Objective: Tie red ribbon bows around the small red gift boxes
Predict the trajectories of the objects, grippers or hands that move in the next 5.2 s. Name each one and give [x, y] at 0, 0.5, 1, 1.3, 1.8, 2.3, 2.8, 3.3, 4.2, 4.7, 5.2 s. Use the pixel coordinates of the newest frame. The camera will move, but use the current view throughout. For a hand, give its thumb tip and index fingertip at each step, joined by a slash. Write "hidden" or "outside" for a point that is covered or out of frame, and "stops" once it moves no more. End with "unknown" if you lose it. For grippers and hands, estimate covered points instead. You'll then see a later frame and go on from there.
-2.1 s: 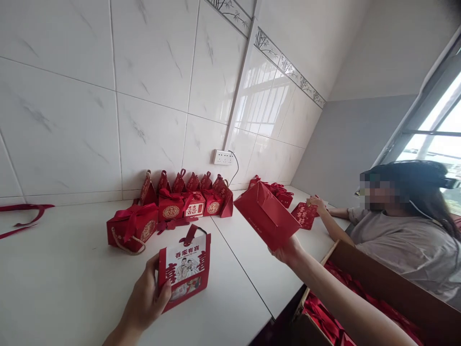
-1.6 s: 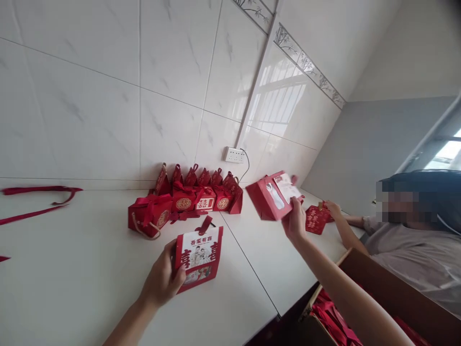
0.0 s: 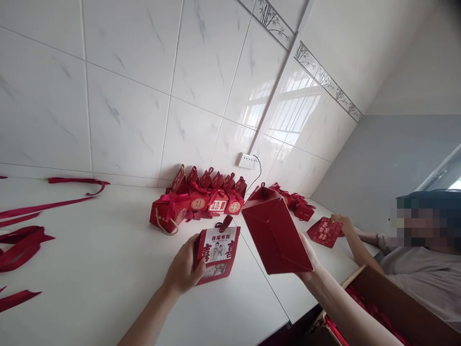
red window gift bag with couple illustration: [218, 254] [219, 254] [218, 255] [219, 256] [215, 263] [213, 262] [215, 264] [214, 263] [214, 265] [207, 320] [215, 344]
red floral gift bag with gold loop: [276, 233] [266, 197] [247, 205] stops
red hexagonal gift box with bow and rope handles: [169, 211] [169, 211] [169, 211] [169, 211] [170, 214] [237, 197] [253, 207] [244, 214] [229, 225] [240, 234] [240, 234]
left hand: [203, 256]/[203, 235] [204, 259]/[204, 236] [204, 260]/[206, 238] [205, 262]/[206, 239] [198, 269]/[199, 250] [197, 261]/[200, 242] [200, 265]/[202, 244] [200, 265]/[202, 243] [200, 265]/[198, 250] [184, 323]/[185, 292] [208, 301]/[205, 265]
right hand: [274, 221]/[277, 225] [277, 200]/[279, 206] [244, 205]/[253, 203] [226, 196]/[235, 189] [175, 211]/[183, 198] [244, 197]/[229, 199] [268, 209]/[267, 211] unknown

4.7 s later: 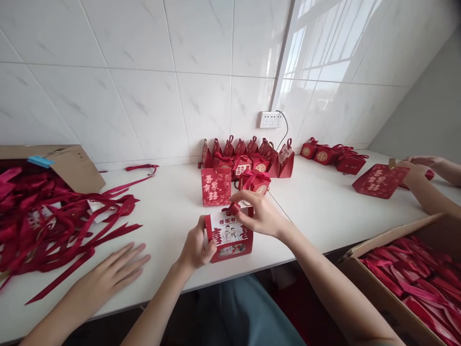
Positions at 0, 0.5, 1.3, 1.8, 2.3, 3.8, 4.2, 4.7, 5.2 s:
left hand: [217, 238]/[216, 223] [224, 221]/[221, 202] [229, 221]/[238, 221] [229, 218]/[240, 215] [232, 218]/[235, 206] [228, 222]/[239, 203] stops
right hand: [237, 208]/[232, 205] [233, 217]/[232, 217] [239, 222]/[240, 223] stops

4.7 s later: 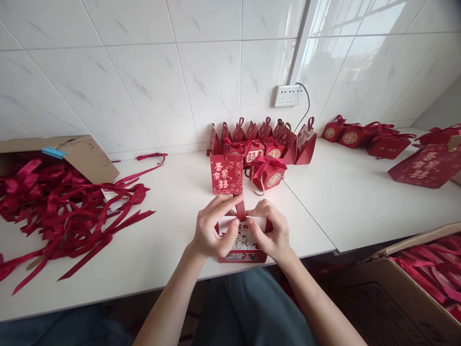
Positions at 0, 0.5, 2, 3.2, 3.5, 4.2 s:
red window gift bag with couple illustration: [243, 240] [242, 241] [243, 237] [249, 245] [242, 244] [283, 244]
left hand: [236, 219]/[248, 196] [235, 220]/[247, 197] [229, 264]/[226, 224] [203, 238]/[217, 237] [203, 241]/[212, 236] [261, 309]/[239, 238]
right hand: [248, 219]/[247, 219] [248, 219]/[249, 220] [261, 233]/[257, 215] [290, 235]/[265, 237] [284, 237]/[267, 236] [303, 253]/[298, 235]

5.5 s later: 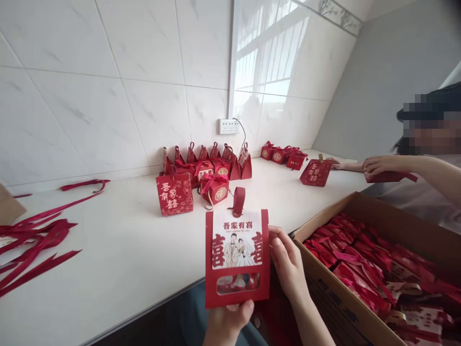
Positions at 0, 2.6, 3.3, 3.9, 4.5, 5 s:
red window gift bag with couple illustration: [237, 257] [270, 262] [278, 257] [284, 257] [308, 281] [338, 293]
left hand: [251, 298]/[248, 274] [265, 300]/[244, 266] [276, 298]/[258, 265] [281, 309]/[256, 254] [275, 266]/[286, 272] [304, 292]/[296, 284]
right hand: [269, 237]/[260, 233] [315, 245]/[315, 242] [318, 237]/[317, 243] [299, 248]/[297, 244] [346, 248]/[349, 274] [362, 261]/[357, 271]

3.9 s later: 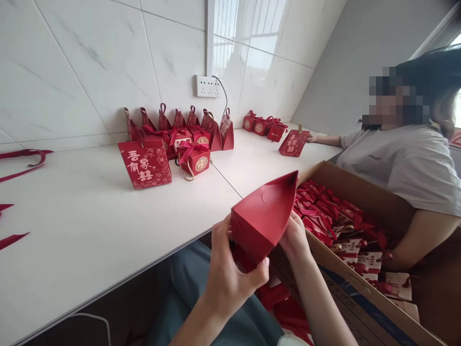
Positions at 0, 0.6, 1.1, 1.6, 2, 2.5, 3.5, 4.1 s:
red window gift bag with couple illustration: [264, 215] [283, 232] [305, 237] [423, 208] [415, 225] [357, 208] [387, 239] [377, 241]
left hand: [260, 256]/[239, 215] [256, 223]/[264, 228] [281, 240]/[273, 235] [259, 211]/[263, 205] [293, 219]/[294, 208] [333, 201]/[322, 190] [307, 242]/[317, 230] [307, 242]/[319, 230]
right hand: [276, 207]/[275, 204] [316, 202]/[315, 222] [325, 212]/[320, 220] outside outside/[454, 240] unknown

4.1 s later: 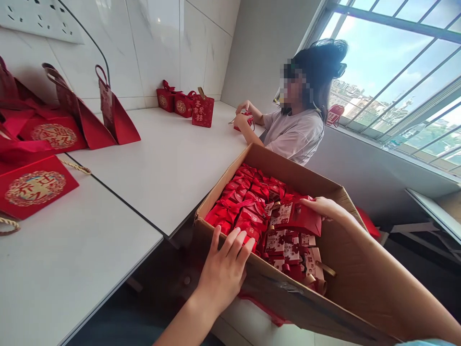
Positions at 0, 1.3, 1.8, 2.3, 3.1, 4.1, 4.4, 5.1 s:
red window gift bag with couple illustration: [297, 216] [280, 209] hidden hidden hidden hidden hidden hidden
right hand: [299, 199]/[308, 211] [271, 212]/[272, 208] unknown

